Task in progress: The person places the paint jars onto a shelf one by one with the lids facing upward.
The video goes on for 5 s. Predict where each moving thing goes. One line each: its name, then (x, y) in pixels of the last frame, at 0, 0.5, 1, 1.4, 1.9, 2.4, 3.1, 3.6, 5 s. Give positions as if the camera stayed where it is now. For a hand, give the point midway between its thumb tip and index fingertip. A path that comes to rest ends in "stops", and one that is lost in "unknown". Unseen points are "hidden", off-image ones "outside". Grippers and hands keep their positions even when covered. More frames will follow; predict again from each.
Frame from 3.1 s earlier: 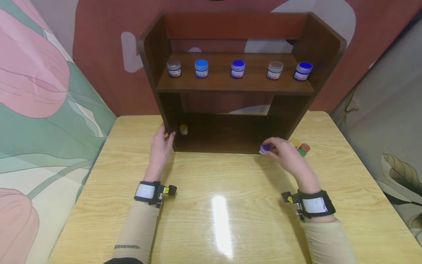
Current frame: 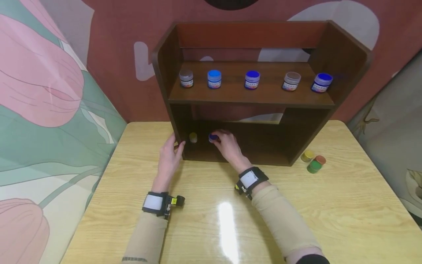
right hand: (213, 138) (212, 137) (213, 138) (212, 138) (213, 137) (220, 132) (238, 142) (269, 153) (313, 165)

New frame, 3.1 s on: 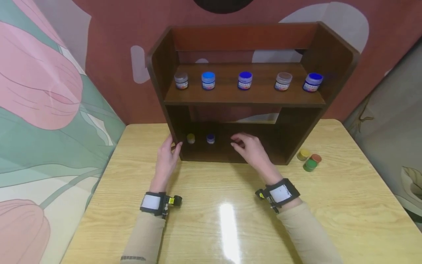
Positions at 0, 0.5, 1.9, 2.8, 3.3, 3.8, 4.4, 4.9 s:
small paint jar with green lid: (310, 165) (310, 165) (309, 164) (305, 166) (306, 165) (303, 163) stops
right hand: (233, 142) (264, 152) (309, 163) (307, 162) (307, 164) (303, 163) stops

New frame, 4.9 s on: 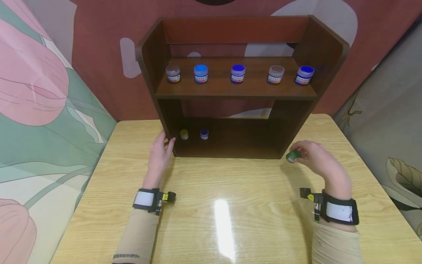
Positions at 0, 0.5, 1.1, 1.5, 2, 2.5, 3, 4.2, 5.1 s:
small paint jar with green lid: (293, 155) (282, 154) (274, 151) (268, 147) (261, 146) (251, 142) (243, 138) (231, 136) (229, 134)
right hand: (294, 157) (283, 155) (276, 150) (270, 147) (263, 146) (252, 141) (243, 138) (231, 137) (229, 135)

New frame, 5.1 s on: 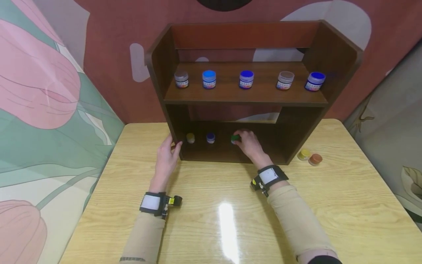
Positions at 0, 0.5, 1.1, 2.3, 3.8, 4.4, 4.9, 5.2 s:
right hand: (236, 139) (235, 138) (236, 137) (254, 145) (304, 159) (308, 154) stops

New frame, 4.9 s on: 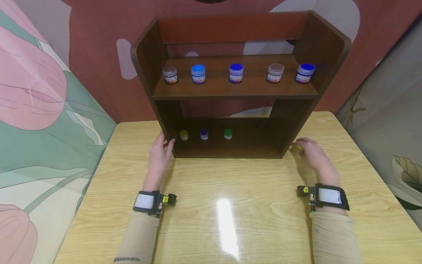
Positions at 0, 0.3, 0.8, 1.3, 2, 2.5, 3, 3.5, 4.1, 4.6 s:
small paint jar with yellow lid: (297, 148) (297, 148) (296, 148) (298, 147) (301, 148) (301, 150) (299, 154) (295, 156) stops
right hand: (300, 148) (300, 147) (300, 147) (300, 147) (302, 147) (300, 151) (296, 155) stops

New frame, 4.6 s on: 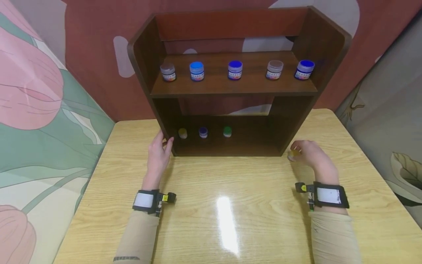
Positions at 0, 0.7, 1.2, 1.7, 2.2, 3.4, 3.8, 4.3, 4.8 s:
small paint jar with yellow lid: (293, 155) (290, 154) (288, 154) (285, 154) (281, 154) (268, 147) (263, 144) (262, 142) (259, 138)
right hand: (293, 154) (290, 155) (288, 156) (286, 155) (283, 155) (271, 146) (266, 143) (264, 141) (260, 138)

